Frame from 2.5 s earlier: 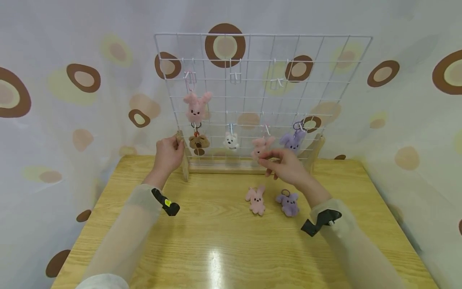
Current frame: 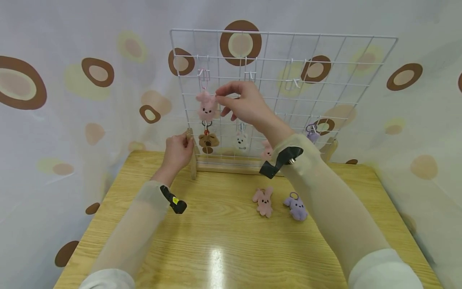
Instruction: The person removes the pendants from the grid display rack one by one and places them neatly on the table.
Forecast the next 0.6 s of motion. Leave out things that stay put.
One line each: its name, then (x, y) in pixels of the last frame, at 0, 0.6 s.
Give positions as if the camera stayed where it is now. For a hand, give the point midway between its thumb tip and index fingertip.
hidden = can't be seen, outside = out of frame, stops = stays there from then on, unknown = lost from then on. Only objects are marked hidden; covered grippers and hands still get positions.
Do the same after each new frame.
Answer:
right hand: (222, 99) (214, 92)

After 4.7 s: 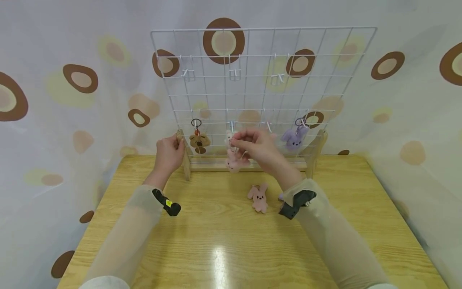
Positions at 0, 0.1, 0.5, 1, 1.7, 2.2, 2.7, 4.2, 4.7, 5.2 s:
pink plush bunny pendant: (235, 161) (234, 162) (238, 168) (239, 177) (239, 183) (239, 192) (238, 206) (232, 200) stops
right hand: (237, 142) (238, 144) (240, 152) (240, 162) (242, 169) (242, 177) (241, 192) (234, 176) (231, 176) (251, 170)

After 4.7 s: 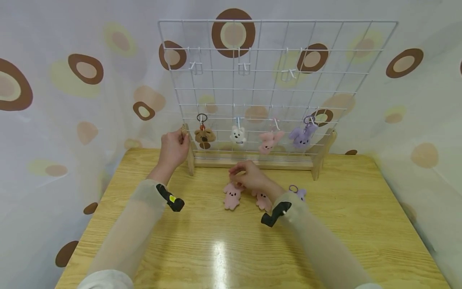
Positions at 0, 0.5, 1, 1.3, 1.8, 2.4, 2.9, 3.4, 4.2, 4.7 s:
right hand: (236, 173) (257, 168) (278, 159) (287, 155) (300, 149) (312, 135) (314, 125) (312, 125) (315, 123) (321, 122)

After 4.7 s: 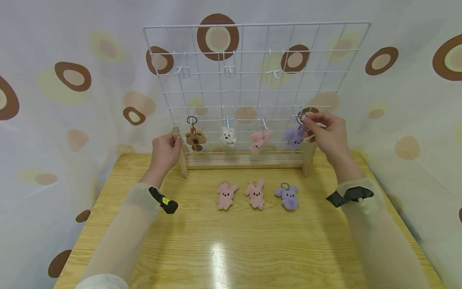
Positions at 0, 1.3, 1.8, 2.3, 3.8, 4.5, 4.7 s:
purple plush bunny pendant: (294, 138) (296, 157) (286, 164) (273, 167) (240, 183) (223, 191) (217, 194)
right hand: (306, 120) (305, 140) (294, 149) (281, 151) (245, 168) (227, 178) (222, 180)

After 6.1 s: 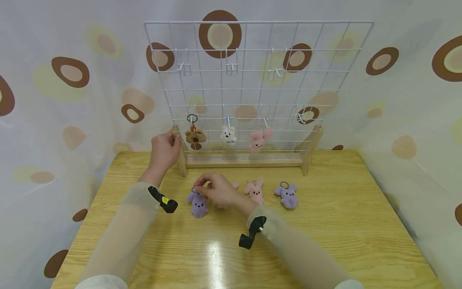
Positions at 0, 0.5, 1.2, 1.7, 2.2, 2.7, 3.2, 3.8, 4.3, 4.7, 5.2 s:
right hand: (202, 187) (204, 180) (206, 176) (209, 175) (217, 171) (237, 159) (252, 148) (265, 136) (269, 128) (265, 128) (269, 124)

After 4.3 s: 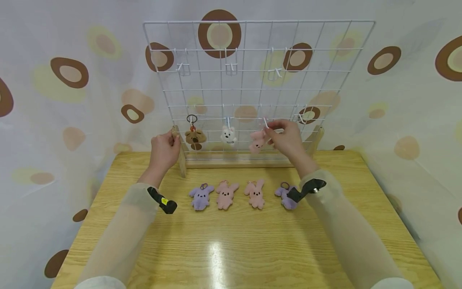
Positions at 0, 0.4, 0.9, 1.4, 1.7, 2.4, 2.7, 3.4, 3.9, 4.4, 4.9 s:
pink plush bunny pendant: (258, 142) (256, 142) (262, 142) (265, 145) (265, 146) (270, 159) (275, 167) (287, 179) (296, 188) (300, 203) (306, 218)
right hand: (270, 128) (266, 128) (269, 124) (272, 125) (272, 127) (278, 140) (282, 147) (295, 159) (304, 168) (310, 185) (316, 201)

